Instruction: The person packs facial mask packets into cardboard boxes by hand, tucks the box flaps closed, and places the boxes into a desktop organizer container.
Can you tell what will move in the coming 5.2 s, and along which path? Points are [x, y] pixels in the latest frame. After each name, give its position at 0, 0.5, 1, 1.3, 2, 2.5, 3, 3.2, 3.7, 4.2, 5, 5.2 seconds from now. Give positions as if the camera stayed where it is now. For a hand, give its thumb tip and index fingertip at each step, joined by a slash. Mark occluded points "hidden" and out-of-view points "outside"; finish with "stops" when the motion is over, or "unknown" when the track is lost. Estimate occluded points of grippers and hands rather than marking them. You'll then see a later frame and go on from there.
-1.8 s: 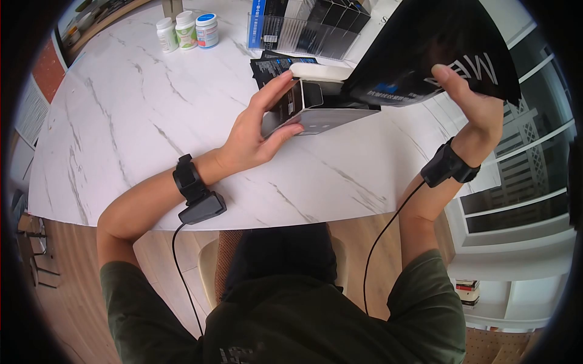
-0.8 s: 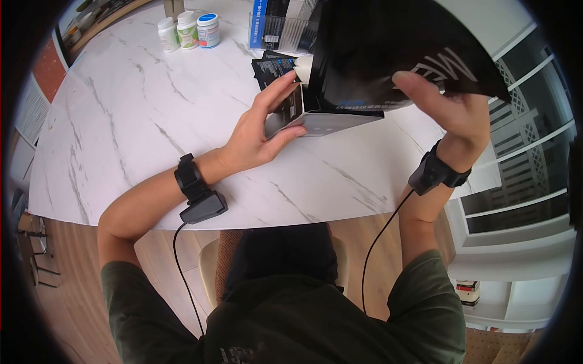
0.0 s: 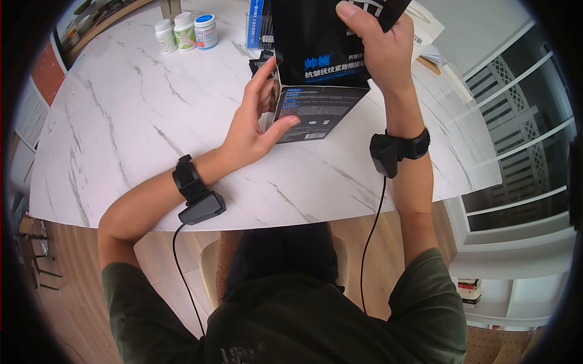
black facial mask packet: [323, 32] [321, 40] [339, 49] [340, 51] [325, 67] [297, 73] [299, 71] [312, 76] [331, 74] [317, 80] stops
left hand: [294, 121]/[270, 62] [296, 120]/[268, 61] [295, 120]/[270, 61] [296, 120]/[270, 62] [294, 121]/[274, 63] [293, 119]/[273, 61] [292, 118]/[271, 59] [295, 120]/[272, 62] [299, 128]/[286, 74] [298, 127]/[289, 82] [301, 127]/[295, 86] unknown
right hand: [342, 10]/outside [339, 29]/[337, 17] [362, 45]/[359, 13] [361, 57]/[359, 39] [343, 72]/[343, 63] [307, 83]/[287, 57] [315, 69]/[305, 41] [331, 71]/[339, 65] [352, 61]/[360, 56] [334, 73]/[343, 68] stops

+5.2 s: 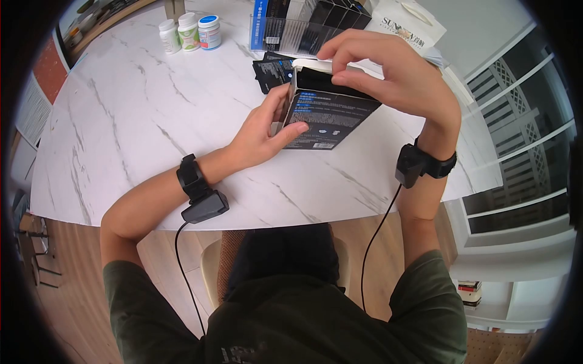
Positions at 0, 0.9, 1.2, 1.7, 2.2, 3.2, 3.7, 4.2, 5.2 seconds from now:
right hand: [342, 77]/[348, 72] [342, 77]/[338, 69] [335, 76]/[329, 69] [335, 73]/[330, 67] [343, 84]/[342, 74] [349, 74]/[346, 70] [341, 85]/[336, 75] [342, 75]/[332, 63] [306, 109]/[275, 65]

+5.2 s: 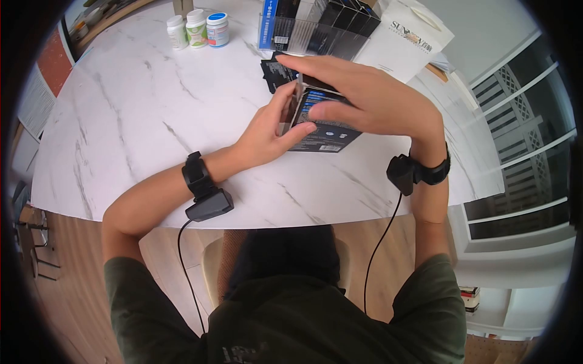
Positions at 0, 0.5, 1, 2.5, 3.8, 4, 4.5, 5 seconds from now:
black cardboard mask box: [326, 118] [328, 118] [334, 117] [332, 115] outside outside outside outside
left hand: [310, 128]/[304, 85] [309, 127]/[308, 88] [311, 126]/[309, 89] [304, 118]/[298, 62] [303, 120]/[298, 63] [302, 120]/[299, 64] [302, 122]/[306, 73] unknown
right hand: [317, 110]/[288, 65] [320, 123]/[291, 69] [365, 92]/[349, 62] [372, 134]/[347, 79] outside outside outside outside

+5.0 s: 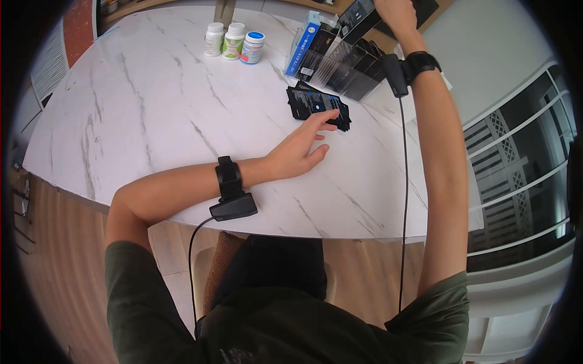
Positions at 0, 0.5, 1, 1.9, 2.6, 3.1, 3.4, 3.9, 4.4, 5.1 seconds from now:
black cardboard mask box: [363, 16] [334, 52] [329, 58] stops
right hand: outside [343, 31]/[353, 31] [345, 52]/[338, 52] [294, 152]/[290, 165] [294, 152]/[287, 165] [293, 152]/[296, 163] [291, 151]/[294, 162] stops

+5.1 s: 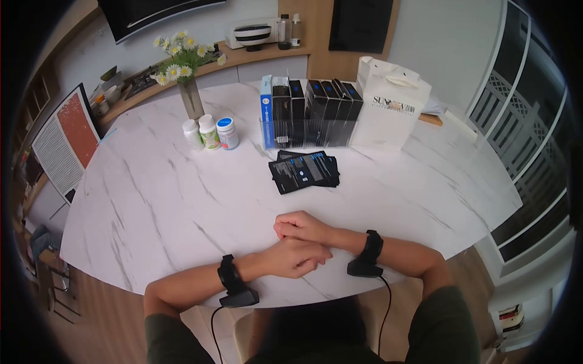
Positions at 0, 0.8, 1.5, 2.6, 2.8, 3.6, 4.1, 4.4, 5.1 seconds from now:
black cardboard mask box: [298, 112] [298, 112] [298, 112] [298, 112] [298, 112] [295, 115] [331, 50] [334, 141] [325, 202]
left hand: [313, 255]/[326, 259] [312, 254]/[327, 258] [311, 254]/[325, 258] [314, 252]/[328, 253] [314, 252]/[328, 253] [313, 251]/[328, 252] [312, 248]/[327, 248] [304, 222]/[309, 203] [314, 224]/[304, 202]
right hand: [276, 229]/[283, 237] [276, 228]/[283, 238] [275, 227]/[284, 237] [299, 114]/[301, 95] [300, 114]/[302, 96] [290, 103]/[301, 97] [354, 47]/[371, 46] [373, 128]/[384, 120] [356, 183]/[365, 176]

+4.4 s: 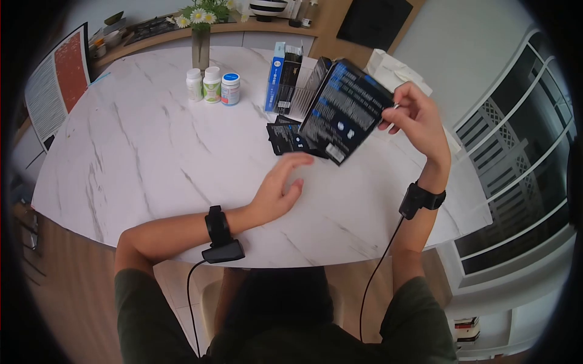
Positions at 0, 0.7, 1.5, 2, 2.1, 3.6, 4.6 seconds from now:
black cardboard mask box: [346, 111] [322, 169] [324, 171] [326, 186] [326, 186] [346, 149] [320, 144]
left hand: [301, 182]/[310, 164] [309, 187]/[302, 164] [310, 185]/[307, 164] [310, 188]/[311, 162] [310, 189]/[311, 161] [306, 181]/[308, 162] [295, 166]/[301, 175]
right hand: [388, 105]/[397, 101] [359, 153]/[368, 149] [350, 154]/[350, 134] [348, 158]/[340, 134] [343, 160]/[335, 134] [372, 129]/[365, 96] [346, 129]/[343, 110]

